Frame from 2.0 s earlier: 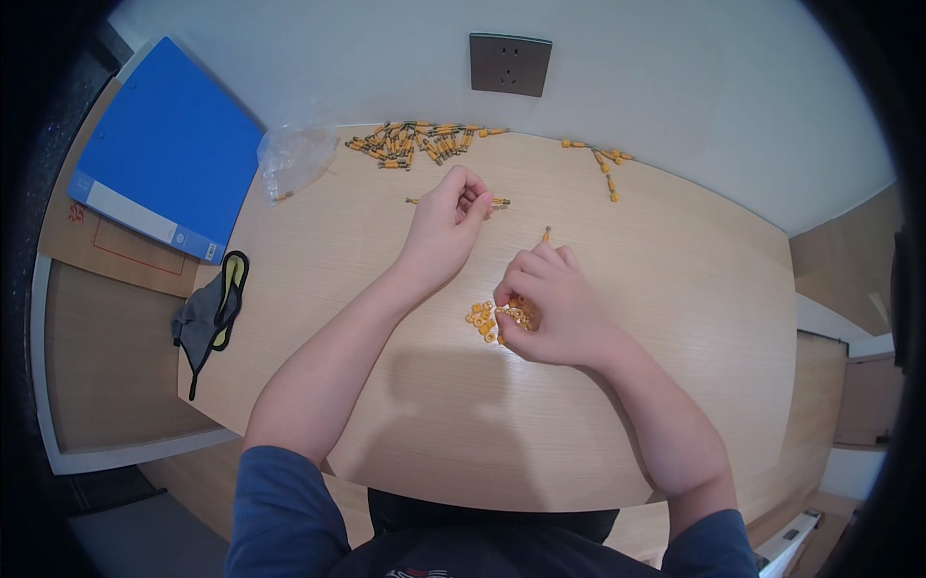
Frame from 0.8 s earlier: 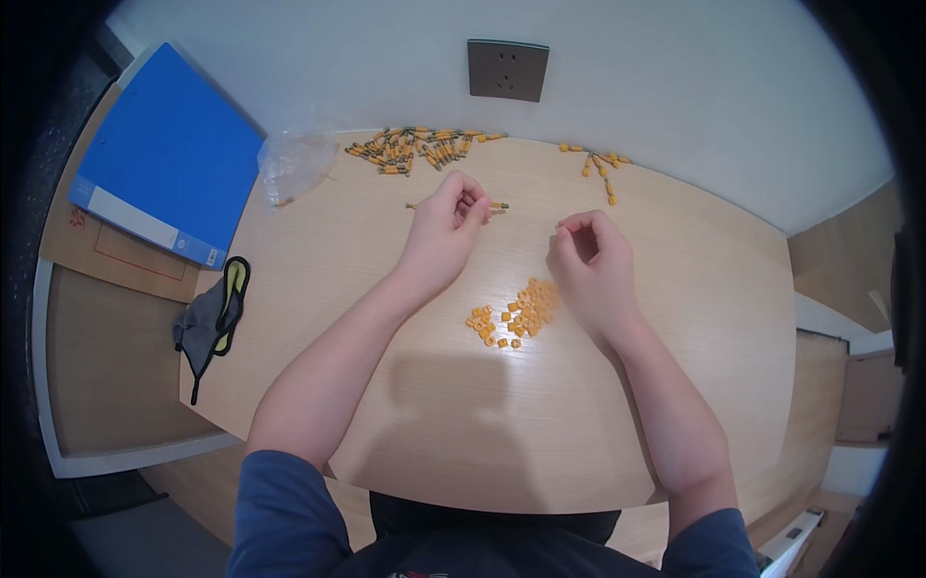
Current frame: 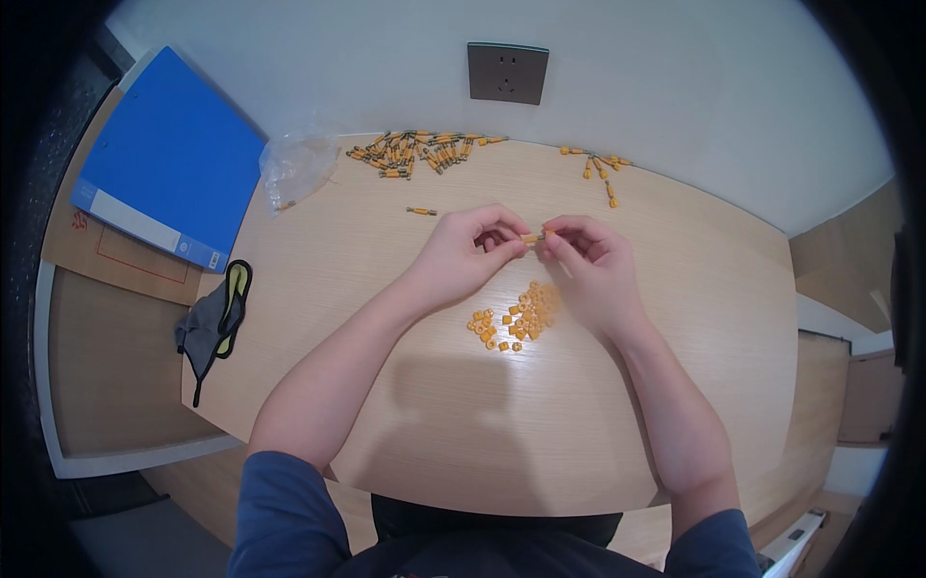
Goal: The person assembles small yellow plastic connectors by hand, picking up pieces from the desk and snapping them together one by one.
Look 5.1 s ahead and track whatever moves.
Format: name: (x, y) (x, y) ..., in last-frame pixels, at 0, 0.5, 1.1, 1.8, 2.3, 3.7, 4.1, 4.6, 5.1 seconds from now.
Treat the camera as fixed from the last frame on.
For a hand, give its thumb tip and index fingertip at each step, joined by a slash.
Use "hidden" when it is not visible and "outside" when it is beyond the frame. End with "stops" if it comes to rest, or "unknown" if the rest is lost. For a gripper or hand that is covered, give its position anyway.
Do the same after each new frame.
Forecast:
yellow and black connector stem: (528, 238) (529, 235) (528, 233) (529, 233) (529, 234) (525, 249) (558, 189) (584, 172) (584, 172)
small yellow connector cap: (547, 236) (545, 235) (547, 232) (548, 234) (545, 234) hidden (564, 200) (585, 180) (585, 180)
assembled yellow connector: (491, 140) (491, 140) (491, 140) (491, 140) (491, 140) (491, 140) (491, 140) (491, 140) (502, 203)
left hand: (520, 246)/(519, 240) (514, 242)/(518, 238) (515, 238)/(520, 234) (513, 239)/(519, 234) (513, 238)/(519, 235) (505, 225)/(510, 219) (501, 223)/(507, 217) (502, 174)/(503, 169) (513, 178)/(516, 173)
right hand: (549, 237)/(545, 227) (544, 242)/(540, 233) (547, 238)/(552, 227) (544, 242)/(547, 235) (546, 239)/(544, 238) (525, 269)/(523, 261) (547, 240)/(545, 242) stops

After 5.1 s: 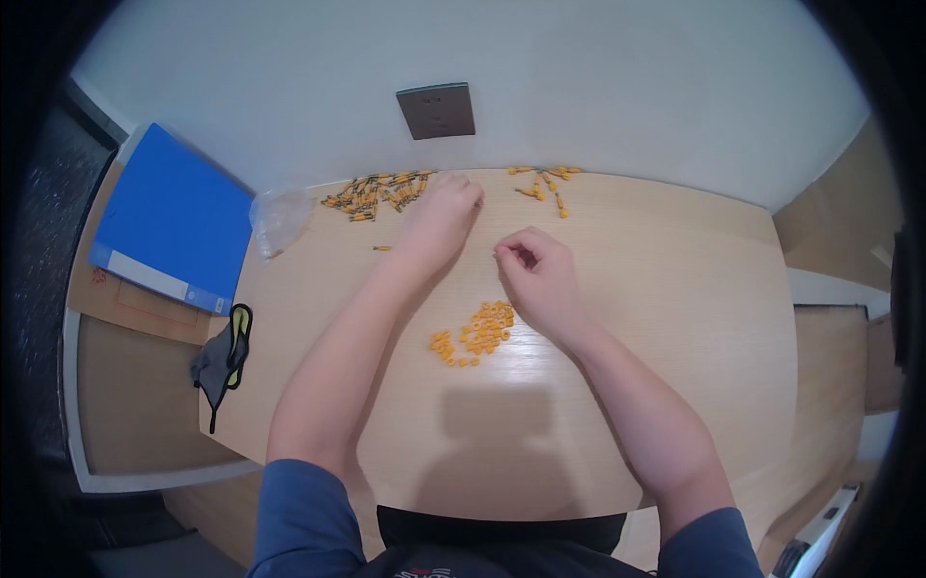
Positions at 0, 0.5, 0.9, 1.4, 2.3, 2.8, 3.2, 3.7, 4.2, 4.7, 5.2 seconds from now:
assembled yellow connector: (460, 231) (477, 298) (493, 275) (472, 268) (508, 186) stops
yellow and black connector stem: (383, 249) (383, 249) (383, 249) (383, 249) (398, 243) (405, 240) (457, 253) (466, 262) stops
left hand: (467, 205)/(469, 200) (456, 266)/(459, 256) (466, 269)/(470, 264) (438, 242)/(441, 238) (405, 248)/(413, 236) (410, 245)/(415, 233) (456, 256)/(456, 238) (474, 269)/(475, 253) (472, 267)/(471, 252) (473, 268)/(469, 255) (475, 271)/(471, 260)
right hand: (499, 255)/(499, 257) (485, 277)/(485, 264) (495, 263)/(503, 259) (485, 280)/(486, 273) (509, 261)/(505, 256) (491, 268)/(498, 267) (489, 266)/(493, 265) (487, 268)/(489, 259) (485, 271)/(488, 263) (486, 267)/(487, 259) (492, 258)/(493, 268)

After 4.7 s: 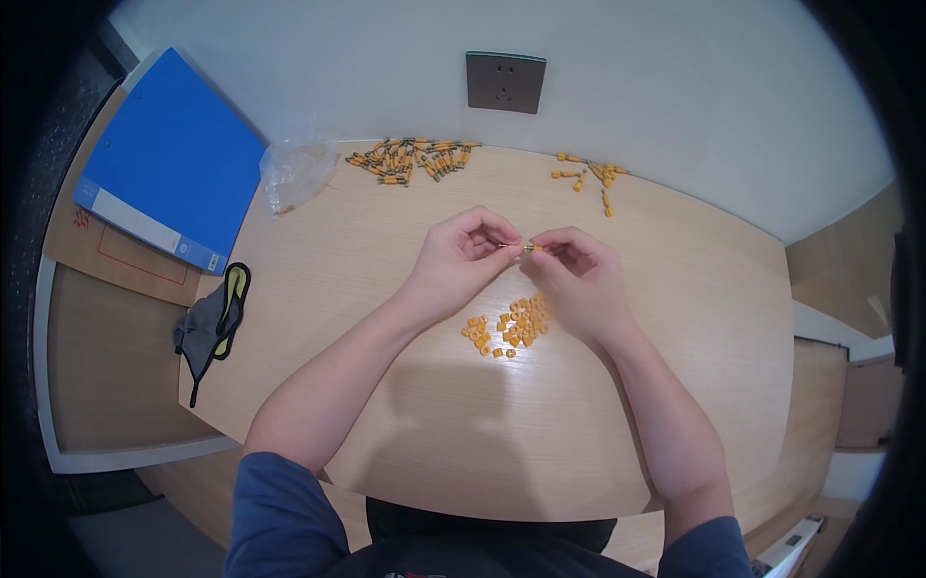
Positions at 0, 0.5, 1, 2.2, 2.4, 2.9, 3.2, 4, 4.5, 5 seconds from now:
yellow and black connector stem: (517, 247) (521, 249) (519, 248) (520, 249) (520, 246) (515, 253) (516, 249) (515, 248) (549, 238) (563, 194)
small yellow connector cap: (535, 247) (540, 248) (537, 248) (538, 251) (538, 249) (529, 254) (528, 250) (527, 250) (544, 251) (563, 205)
left hand: (516, 254)/(515, 239) (519, 257)/(517, 245) (517, 255)/(516, 241) (519, 256)/(517, 244) (518, 253)/(517, 242) (518, 261)/(521, 252) (520, 260)/(523, 250) (518, 257)/(521, 246) (501, 233)/(504, 222) (495, 230)/(499, 223)
right hand: (531, 255)/(531, 247) (538, 245)/(536, 257) (540, 237)/(540, 257) (541, 248)/(544, 228) (528, 258)/(532, 248) (530, 255)/(531, 263) (531, 252)/(528, 264) (529, 255)/(525, 252) (543, 256)/(545, 248) (559, 240)/(567, 229)

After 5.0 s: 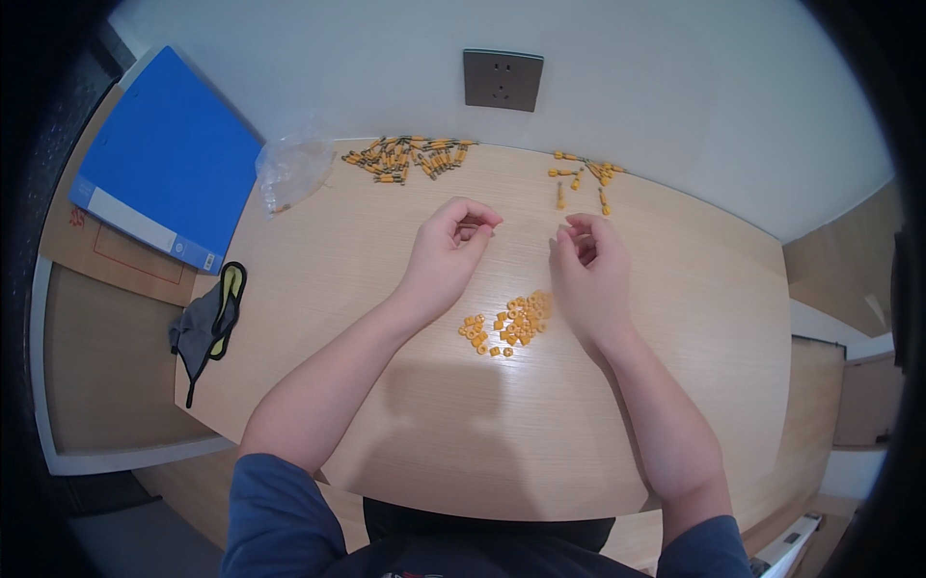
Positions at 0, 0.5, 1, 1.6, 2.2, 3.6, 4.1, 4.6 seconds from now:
yellow and black connector stem: hidden hidden hidden hidden (391, 175) (512, 244) (515, 249) (511, 255)
left hand: (492, 228)/(496, 222) (489, 227)/(493, 221) (431, 204)/(438, 192) (381, 195)/(386, 174) (399, 187)/(392, 181) (509, 251)/(506, 246) (516, 260)/(512, 253) (514, 261)/(510, 258)
right hand: (556, 238)/(564, 227) (536, 258)/(537, 258) (549, 279)/(537, 277) (560, 304)/(542, 293) (554, 303)/(544, 296) (530, 254)/(529, 241) stops

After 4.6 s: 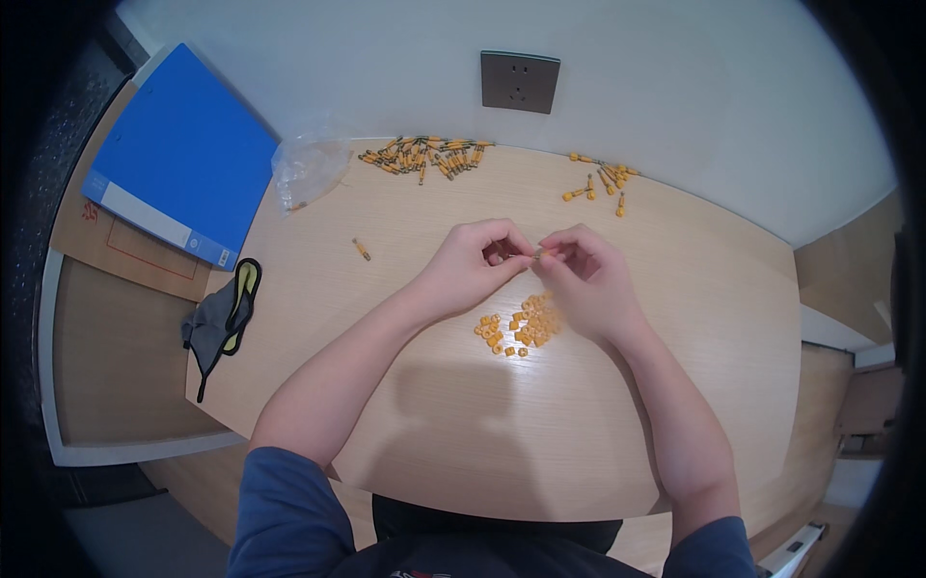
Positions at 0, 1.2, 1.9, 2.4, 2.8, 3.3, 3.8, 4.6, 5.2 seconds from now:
yellow and black connector stem: (527, 256) (528, 250) (528, 251) (527, 257) (531, 251) (542, 246) (556, 193) stops
small yellow connector cap: (541, 254) (545, 250) (543, 252) (538, 261) (542, 253) (550, 228) (558, 204) stops
yellow and black connector stem: (362, 250) (362, 250) (362, 250) (362, 250) (362, 250) (325, 265) (294, 278) (305, 279) (312, 279)
left hand: (529, 262)/(526, 259) (525, 259)/(523, 255) (523, 258)/(521, 256) (523, 261)/(522, 259) (527, 259)/(528, 253) (371, 220)/(364, 216) (297, 269)/(283, 261) (336, 260)/(335, 249) (301, 289)/(298, 267)
right hand: (541, 259)/(541, 247) (547, 246)/(554, 234) (547, 244)/(546, 255) (544, 257)/(544, 265) (543, 255)/(539, 259) (539, 267)/(540, 259) (565, 239)/(565, 237) (544, 303)/(539, 292) (539, 298)/(538, 292)

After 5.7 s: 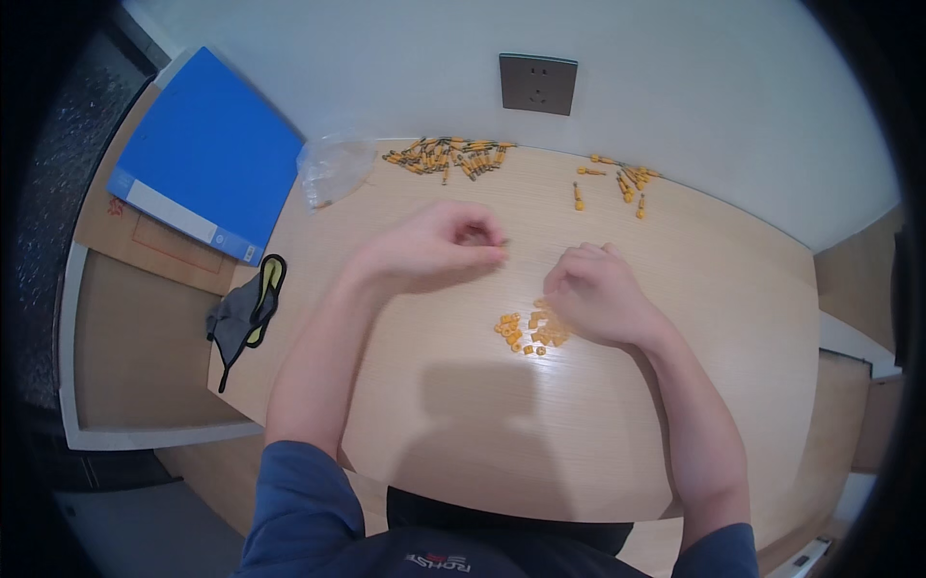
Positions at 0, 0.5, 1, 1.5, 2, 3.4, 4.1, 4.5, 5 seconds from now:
yellow and black connector stem: (501, 244) (548, 244) (551, 244) (553, 257) (552, 254) (546, 262) (573, 245) (586, 207) hidden
small yellow connector cap: hidden (575, 247) (568, 248) (568, 257) (565, 253) (559, 263) (565, 259) (599, 210) hidden
left hand: (499, 258)/(493, 253) (544, 252)/(543, 249) (545, 255)/(543, 255) (546, 265)/(543, 263) (545, 261)/(542, 260) (548, 268)/(545, 268) (491, 213)/(495, 206) (437, 185)/(432, 182) (446, 181)/(435, 184)
right hand: (555, 295)/(561, 294) (572, 249)/(574, 252) (568, 252)/(565, 248) (566, 255)/(566, 263) (577, 247)/(574, 233) (561, 265)/(563, 272) (563, 265)/(565, 260) (593, 237)/(594, 234) (554, 287)/(561, 284)

